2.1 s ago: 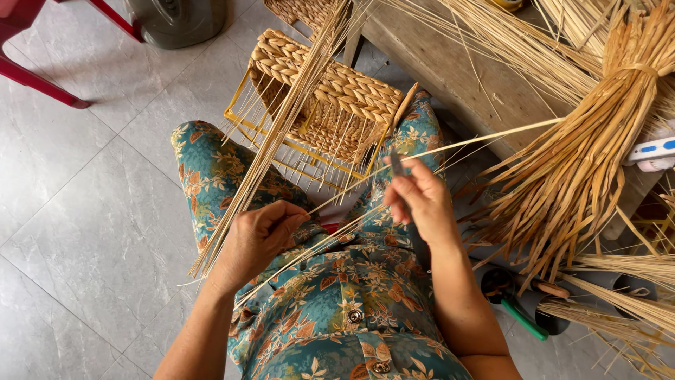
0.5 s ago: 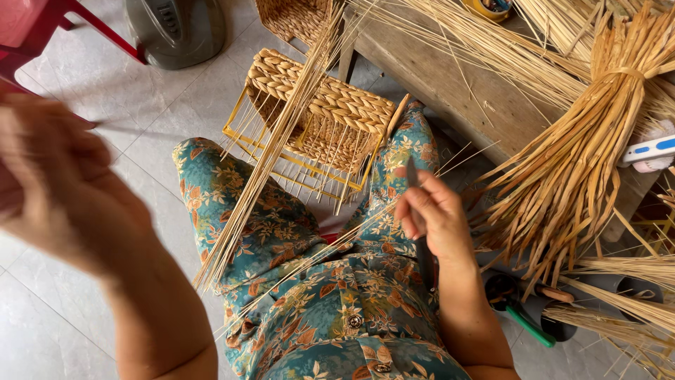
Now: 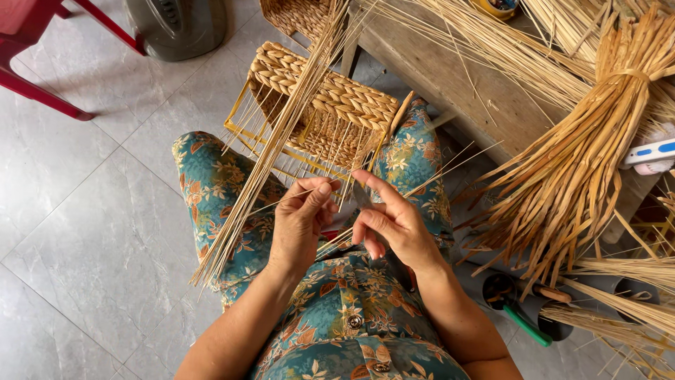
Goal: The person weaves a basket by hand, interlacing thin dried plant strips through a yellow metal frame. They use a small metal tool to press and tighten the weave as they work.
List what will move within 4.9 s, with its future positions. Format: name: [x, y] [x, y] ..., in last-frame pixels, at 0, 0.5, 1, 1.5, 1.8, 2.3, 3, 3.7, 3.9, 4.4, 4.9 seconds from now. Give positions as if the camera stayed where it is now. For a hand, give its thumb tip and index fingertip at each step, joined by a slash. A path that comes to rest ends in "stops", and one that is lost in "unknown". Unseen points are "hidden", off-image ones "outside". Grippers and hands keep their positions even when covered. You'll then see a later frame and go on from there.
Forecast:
small knife with black handle: [380, 232] [404, 214] [399, 215] [401, 213] [441, 208] [503, 210] [393, 226] [494, 213] [457, 217] [391, 225] [470, 211]
thin dried plant strip: [301, 193] [362, 189] [353, 195] [352, 196] [345, 209] [297, 205] [357, 200] [303, 205] [321, 200] [367, 195] [332, 220]
left hand: [324, 188]/[325, 184] [334, 216]/[338, 203] [331, 215]/[338, 211] [313, 225]/[322, 225] [299, 235]/[311, 233] [268, 229]/[280, 229] [317, 227]/[326, 229] [269, 231]/[280, 233] [297, 225]/[308, 223] [332, 226]/[338, 223] [297, 239]/[310, 234]
right hand: [365, 211]/[357, 171] [396, 183]/[384, 163] [390, 186]/[382, 157] [391, 183]/[380, 166] [434, 173]/[431, 150] [520, 167]/[527, 145] [379, 200]/[367, 186] [506, 170]/[506, 153] [451, 190]/[443, 167] [379, 202]/[367, 188] [473, 172]/[471, 155]

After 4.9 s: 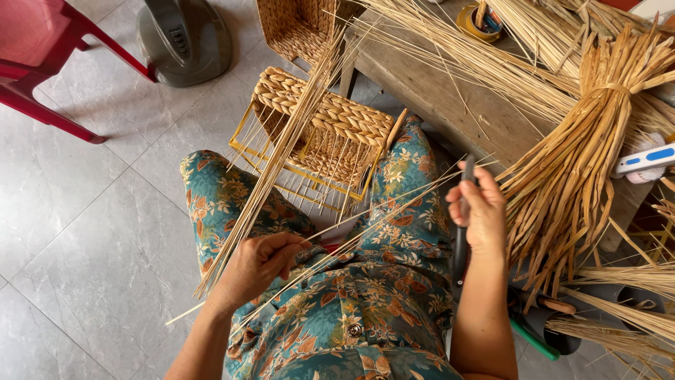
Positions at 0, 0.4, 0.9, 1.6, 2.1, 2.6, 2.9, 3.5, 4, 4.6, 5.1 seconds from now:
small knife with black handle: [463, 218] [456, 225] [385, 237] [482, 217] [380, 241] [379, 236] [379, 229] [393, 213] [403, 202] [429, 215] [474, 221]
thin dried plant strip: [329, 229] [321, 213] [352, 208] [310, 214] [353, 208] [361, 196] [357, 197] [307, 233] [350, 198] [353, 207] [301, 200]
left hand: [296, 247]/[308, 243] [299, 236]/[308, 235] [320, 236]/[327, 236] [283, 242]/[294, 242] [320, 236]/[327, 225] [319, 228]/[323, 221] [315, 233]/[320, 231] [276, 249]/[280, 252] [309, 232]/[314, 230] [292, 241]/[295, 244] [276, 229]/[283, 228]
right hand: [463, 181]/[461, 165] [454, 190]/[450, 166] [371, 211]/[357, 198] [486, 177]/[484, 158] [365, 220]/[349, 203] [364, 212]/[353, 192] [366, 208]/[356, 188] unknown

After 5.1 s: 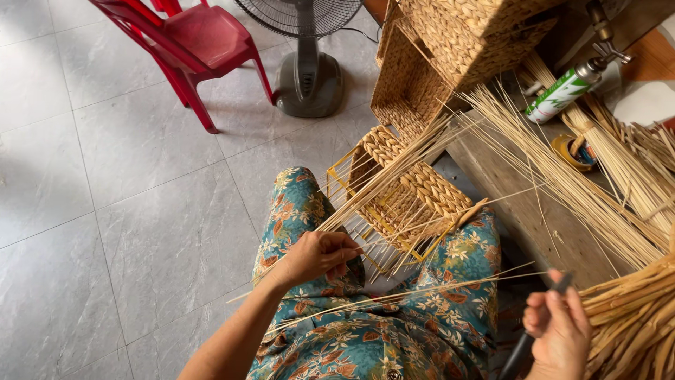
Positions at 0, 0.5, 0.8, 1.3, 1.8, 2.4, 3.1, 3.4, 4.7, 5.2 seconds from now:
small knife with black handle: [536, 327] [444, 308] [445, 311] [436, 307] [480, 303] [554, 337] [483, 308] [541, 332] [449, 302] [447, 300]
thin dried plant strip: [385, 236] [494, 254] [490, 256] [435, 267] [429, 271] [369, 248] [433, 270] [394, 264] hidden hidden
left hand: [356, 252]/[359, 254] [399, 269]/[404, 272] [395, 270]/[397, 289] [402, 274]/[400, 281] [378, 278]/[375, 282] [349, 255]/[349, 259] [385, 278]/[386, 279] [363, 269]/[362, 271] [361, 209]/[355, 202] [355, 203]/[349, 204]
right hand: [549, 290]/[549, 270] [435, 276]/[424, 257] [436, 281]/[424, 263] [426, 278]/[416, 261] [478, 271]/[468, 260] [572, 296]/[566, 283] [485, 277]/[478, 264] [563, 293]/[566, 280] [445, 273]/[434, 258] [442, 272]/[430, 259]

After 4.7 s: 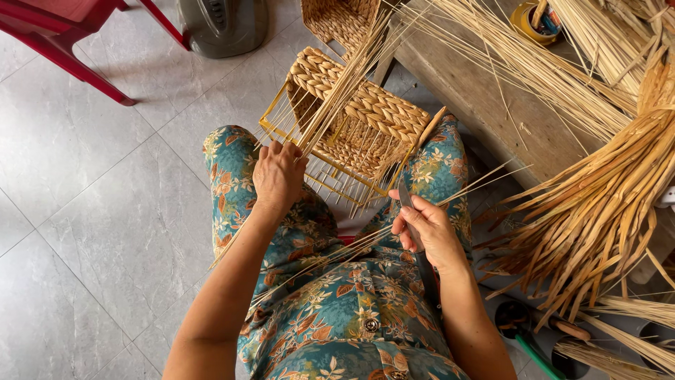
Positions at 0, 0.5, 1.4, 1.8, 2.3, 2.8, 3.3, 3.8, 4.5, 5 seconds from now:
small knife with black handle: [416, 236] [413, 234] [412, 240] [382, 257] [373, 244] [417, 230] [507, 234] [417, 269] [403, 247] [391, 254]
thin dried plant strip: hidden [315, 128] [286, 149] [315, 199] [357, 198] [350, 210] [317, 222] [451, 189] [457, 176] [392, 205]
left hand: [305, 160]/[296, 154] [295, 156]/[290, 158] [246, 199]/[252, 195] [280, 238]/[287, 233] [312, 238]/[319, 236] [305, 235]/[311, 235] [262, 245]/[268, 247] [321, 252]/[329, 264] [339, 241]/[340, 226] [332, 239]/[341, 249]
right hand: [405, 209]/[393, 194] [403, 208]/[390, 195] [401, 212]/[389, 194] [365, 235]/[351, 204] [356, 221]/[349, 202] [407, 195]/[398, 181] [525, 189]/[526, 171] [408, 252]/[389, 210] [389, 222]/[375, 206] [376, 235]/[364, 205]

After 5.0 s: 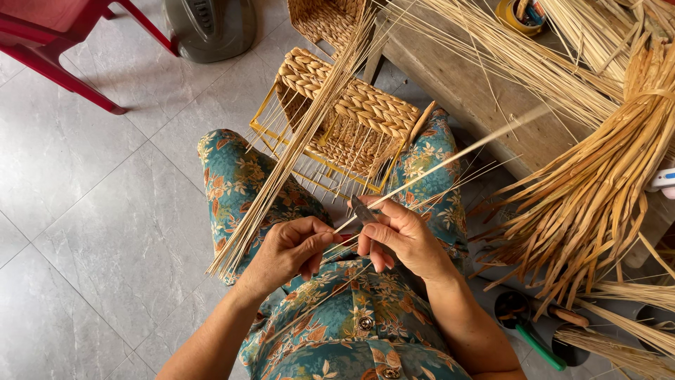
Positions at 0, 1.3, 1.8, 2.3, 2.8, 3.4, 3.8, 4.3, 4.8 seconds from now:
small knife with black handle: [386, 245] [469, 226] [401, 229] [477, 209] [439, 217] [484, 206] [489, 215] [466, 208] [494, 221]
thin dried plant strip: [385, 197] [311, 204] [367, 193] [341, 209] [342, 188] [344, 202] [339, 182] [365, 197] [345, 194]
left hand: [328, 233]/[337, 243] [282, 223]/[291, 229] [313, 222]/[319, 231] [281, 230]/[287, 239] [296, 209]/[304, 216] [274, 223]/[283, 228] [286, 210]/[297, 212] [289, 222]/[300, 228] [289, 218]/[298, 223]
right hand: [370, 227]/[357, 200] [464, 193]/[462, 165] [388, 198]/[378, 184] [480, 171]/[481, 151] [436, 188]/[429, 157] [489, 170]/[485, 150] [493, 181]/[489, 153] [465, 173]/[456, 155] [495, 182]/[494, 154]

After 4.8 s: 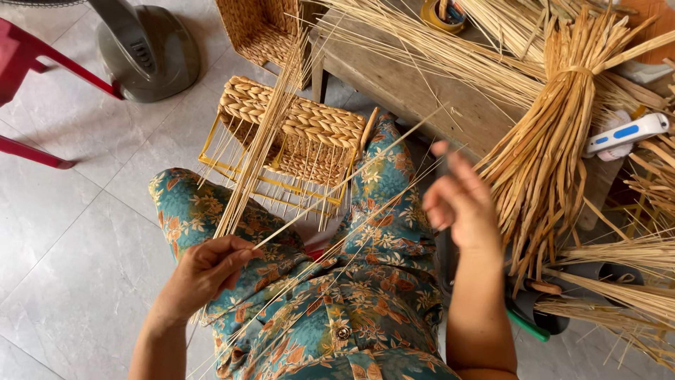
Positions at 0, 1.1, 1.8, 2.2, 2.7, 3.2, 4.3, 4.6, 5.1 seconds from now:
small knife with black handle: [447, 216] [436, 206] [420, 201] [427, 217] [359, 258] [363, 222] [430, 156] [414, 167] [371, 221]
thin dried plant strip: [301, 215] [280, 221] [262, 219] [64, 116] [213, 154] [287, 185] [253, 191] [271, 237] [279, 244]
left hand: [246, 252]/[257, 255] [262, 234]/[268, 239] [245, 233]/[257, 230] [69, 136]/[87, 129] [198, 155]/[204, 150] [269, 196]/[270, 191] [223, 209]/[230, 206] [235, 237]/[259, 239] [338, 201]/[343, 199]
right hand: [440, 179]/[435, 152] [437, 171]/[445, 136] [416, 169]/[428, 135] [430, 181]/[423, 158] [347, 240]/[329, 200] [353, 190]/[347, 163] [432, 121]/[430, 104] [413, 138]/[406, 121] [360, 196]/[350, 171]

